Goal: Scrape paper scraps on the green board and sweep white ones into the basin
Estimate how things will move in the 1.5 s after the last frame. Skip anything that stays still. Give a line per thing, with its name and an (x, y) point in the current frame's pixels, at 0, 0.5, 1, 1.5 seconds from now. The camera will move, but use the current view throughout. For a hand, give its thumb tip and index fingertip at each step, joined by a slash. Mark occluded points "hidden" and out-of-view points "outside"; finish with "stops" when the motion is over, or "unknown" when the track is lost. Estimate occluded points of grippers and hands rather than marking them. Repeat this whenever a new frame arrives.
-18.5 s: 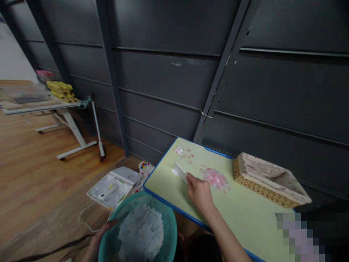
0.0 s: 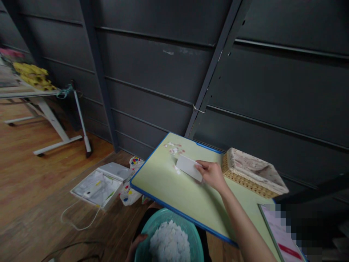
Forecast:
white scraper card: (189, 167) (190, 173) (184, 185) (177, 210)
teal plastic basin: (169, 241) (165, 240) (160, 238) (155, 236)
small clump of white paper scraps: (178, 171) (178, 171) (172, 185) (163, 207)
right hand: (197, 165)/(193, 165) (199, 178)/(196, 173) (195, 194)/(190, 190) (190, 220)/(182, 215)

